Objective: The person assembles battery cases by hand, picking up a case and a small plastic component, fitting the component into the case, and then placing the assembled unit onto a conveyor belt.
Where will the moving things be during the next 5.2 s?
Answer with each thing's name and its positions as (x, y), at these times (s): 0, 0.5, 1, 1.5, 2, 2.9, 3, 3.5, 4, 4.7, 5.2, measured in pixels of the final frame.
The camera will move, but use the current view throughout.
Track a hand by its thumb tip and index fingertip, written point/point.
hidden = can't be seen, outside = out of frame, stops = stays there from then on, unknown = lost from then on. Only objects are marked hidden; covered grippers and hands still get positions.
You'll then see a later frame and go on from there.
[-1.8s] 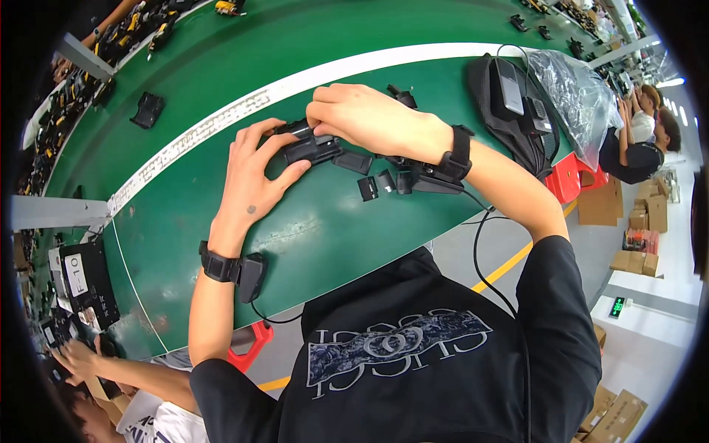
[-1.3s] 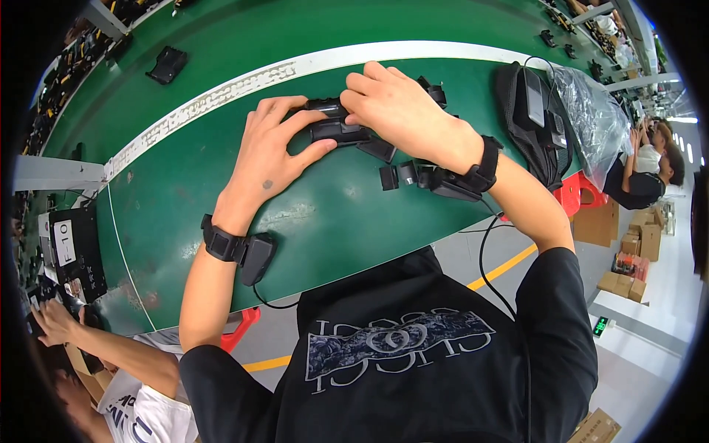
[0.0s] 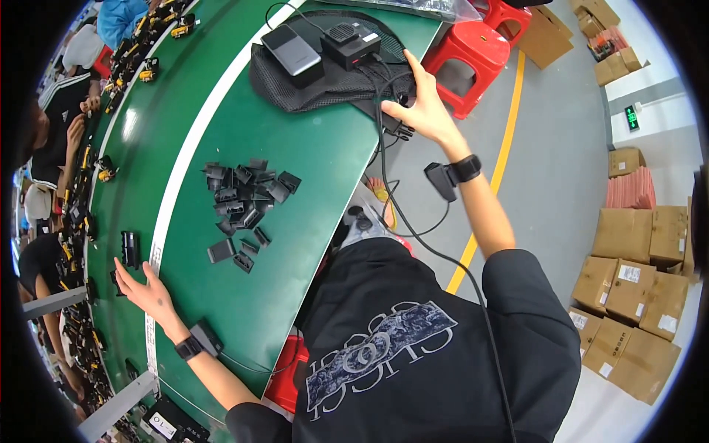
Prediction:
black battery case: (131, 249) (131, 249) (131, 249) (131, 249) (131, 249) (131, 249) (131, 249) (131, 249) (145, 193) (178, 292) (186, 271)
black battery case: (117, 282) (117, 282) (117, 282) (117, 282) (117, 282) (117, 282) (117, 282) (117, 282) (134, 214) (151, 309) (150, 313)
small black plastic clip: hidden hidden hidden hidden hidden hidden hidden hidden (218, 171) (200, 227) (188, 235)
left hand: (140, 262)/(113, 257) (242, 346)/(232, 336) (310, 292)/(305, 287) (260, 365)/(255, 369) (285, 375)/(283, 376) (275, 386)/(260, 369) (248, 376)/(234, 355) (144, 242)/(132, 224) (151, 200)/(139, 197) (184, 305)/(164, 293) (212, 275)/(181, 260)
right hand: (382, 110)/(407, 55) (377, 53)/(386, 36) (393, 37)/(399, 25) (436, 42)/(434, 27) (440, 72)/(419, 42) (383, 23)/(395, 24) outside/(392, 0) (382, 15)/(389, 4) (227, 176)/(223, 164) (203, 228)/(200, 227) (193, 235)/(187, 230)

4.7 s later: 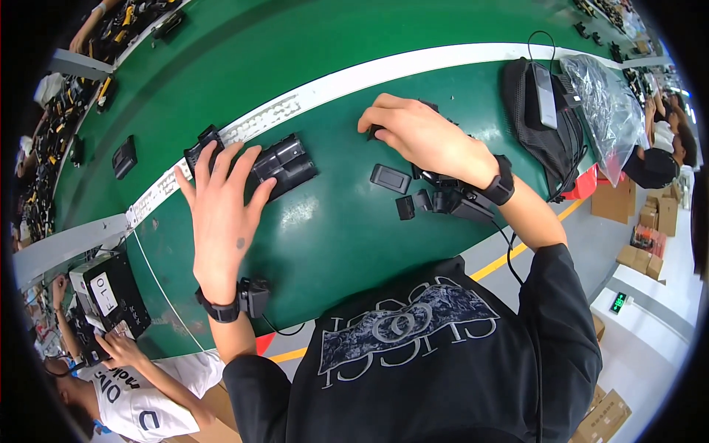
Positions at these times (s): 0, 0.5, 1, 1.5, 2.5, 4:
black battery case: (284, 166) (321, 154) (304, 66) (411, 32) stops
black battery case: (205, 152) (209, 158) (209, 158) (223, 161) (338, 156) (275, 48)
black battery case: (124, 157) (124, 157) (124, 157) (124, 157) (124, 157) (174, 104)
small black plastic clip: (372, 131) (363, 128) (387, 105) (389, 138) (339, 146) hidden
left hand: (262, 181)/(248, 149) (335, 180)/(320, 139) (304, 102)/(300, 68) (210, 163)/(212, 150) (329, 154)/(326, 146) (172, 117)/(161, 93)
right hand: (375, 135)/(372, 130) (370, 134)/(368, 124) (399, 109)/(401, 100) (394, 134)/(400, 127) (354, 144)/(350, 139) (406, 134)/(421, 122)

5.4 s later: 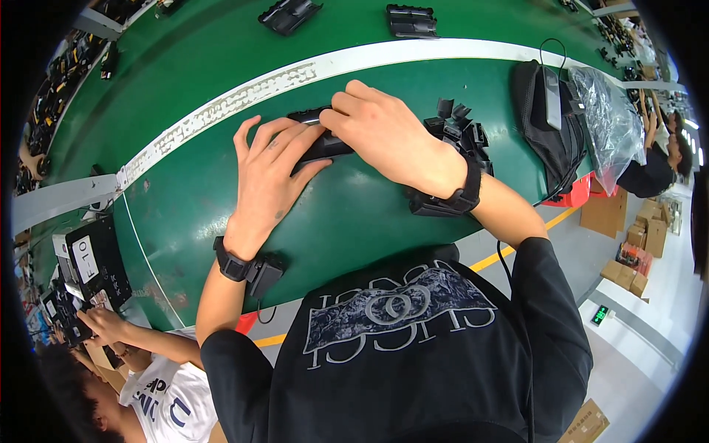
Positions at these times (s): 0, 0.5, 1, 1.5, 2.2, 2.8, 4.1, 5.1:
black battery case: (319, 135) (324, 137) (327, 137) (299, 19) stops
black battery case: hidden (99, 170) (99, 170) (99, 170) (194, 140) (309, 126) (320, 126) (325, 126)
small black plastic clip: hidden hidden hidden hidden (452, 120) (391, 122) (363, 113) (329, 119)
left hand: (322, 162)/(318, 129) (322, 158)/(317, 135) (315, 153)/(313, 125) (168, 96)/(151, 68) (106, 138)/(105, 132) (280, 132)/(275, 95) (319, 155)/(317, 120) (325, 152)/(323, 119)
right hand: (347, 135)/(333, 123) (341, 133)/(333, 125) (346, 124)/(339, 111) (400, 164)/(405, 143) (450, 125)/(453, 118) (398, 130)/(398, 118) (371, 108)/(365, 88) (341, 121)/(339, 111)

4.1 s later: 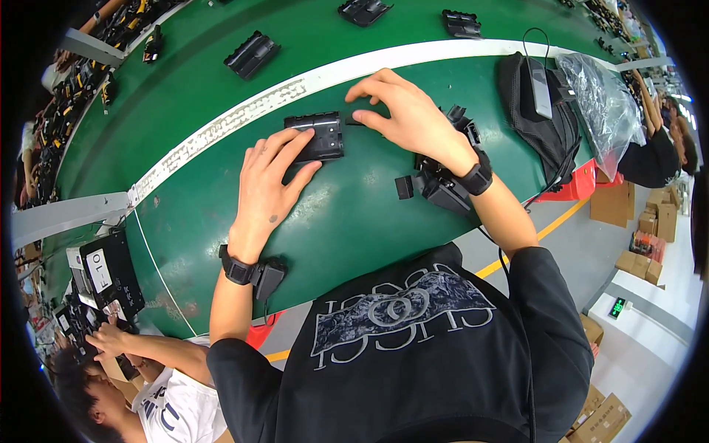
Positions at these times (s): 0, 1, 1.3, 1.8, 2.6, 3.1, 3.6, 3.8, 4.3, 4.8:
black battery case: (315, 137) (320, 137) (314, 135) (204, 96) (249, 66) stops
small black plastic clip: (353, 122) (322, 130) hidden hidden hidden hidden hidden hidden hidden hidden
small black plastic clip: hidden hidden hidden hidden (362, 146) (301, 125) (273, 130) (300, 84) hidden hidden
pile of small black plastic parts: (449, 144) (449, 144) (449, 144) (449, 144) (449, 144) (449, 144) (449, 144) (449, 144) (462, 145) (494, 132)
left hand: (315, 165)/(310, 133) (320, 162)/(316, 131) (318, 161)/(319, 134) (213, 117)/(194, 98) (223, 119)/(217, 109) (428, 206)/(430, 197) (399, 218)/(412, 207) (400, 235)/(413, 224) (442, 201)/(468, 136) (472, 174)/(486, 117)
right hand: (361, 117)/(353, 98) (334, 132)/(331, 123) (337, 136)/(328, 130) (434, 125)/(435, 99) (352, 131)/(365, 131) (285, 117)/(295, 121) (268, 123)/(284, 125) (296, 72)/(310, 80) (477, 154)/(483, 153) (506, 125)/(509, 124)

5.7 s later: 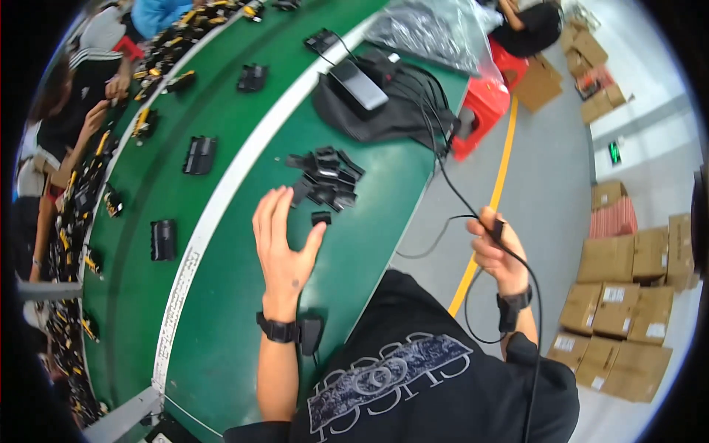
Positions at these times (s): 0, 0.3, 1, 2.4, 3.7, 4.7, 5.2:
small black plastic clip: (497, 230) (558, 122) (470, 199) (194, 259) hidden hidden hidden
left hand: (319, 226)/(290, 190) (276, 239)/(251, 220) (274, 231)/(262, 219) (156, 281)/(159, 259) (164, 272)/(181, 243) (171, 261)/(189, 246) (172, 259)/(188, 248)
right hand: (501, 211)/(493, 223) (566, 114)/(556, 117) (456, 200)/(462, 201) (188, 256)/(189, 256) (200, 260)/(194, 261) (205, 259)/(194, 252) (203, 260)/(194, 253)

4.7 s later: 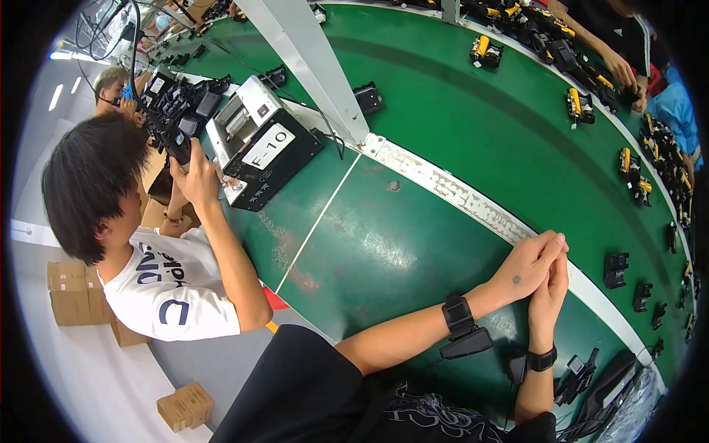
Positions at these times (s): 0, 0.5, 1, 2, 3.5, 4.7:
black battery case: (367, 99) (367, 99) (367, 99) (443, 138) (552, 285) (617, 284)
small black plastic clip: hidden hidden (520, 258) hidden (544, 266) hidden
flat black rectangular cover: (576, 364) (576, 364) (576, 364) (576, 364) hidden (561, 348)
left hand: (558, 236)/(561, 252) (560, 238)/(560, 252) (419, 131)/(411, 96) (430, 139)/(432, 129) (537, 268)/(544, 261) (531, 238)/(538, 226)
right hand: (540, 261)/(544, 240) (540, 260)/(543, 240) (519, 262)/(524, 236) (535, 274)/(545, 267) (549, 273)/(551, 266) (558, 356)/(575, 340)

